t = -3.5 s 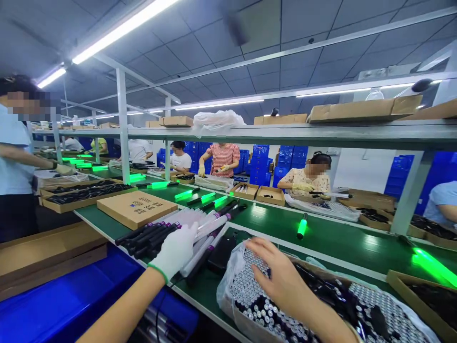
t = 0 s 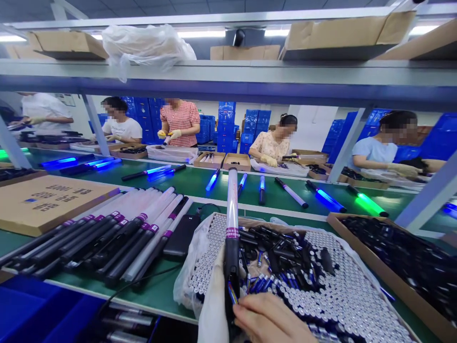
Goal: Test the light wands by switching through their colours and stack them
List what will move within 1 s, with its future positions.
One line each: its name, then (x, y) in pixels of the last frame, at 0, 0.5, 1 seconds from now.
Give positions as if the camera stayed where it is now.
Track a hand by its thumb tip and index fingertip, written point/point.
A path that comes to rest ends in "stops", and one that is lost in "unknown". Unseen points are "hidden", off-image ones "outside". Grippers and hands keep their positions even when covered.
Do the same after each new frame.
left hand: (231, 271)/(231, 253) (239, 289)/(235, 260) (233, 273)/(236, 255)

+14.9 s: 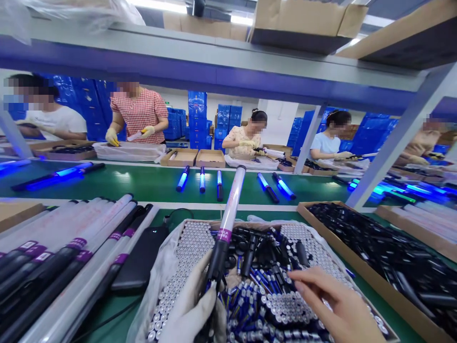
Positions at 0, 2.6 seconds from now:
light wand with black handle and purple label: (223, 242) (231, 262)
left hand: (214, 282)/(211, 254) (220, 281)/(224, 287)

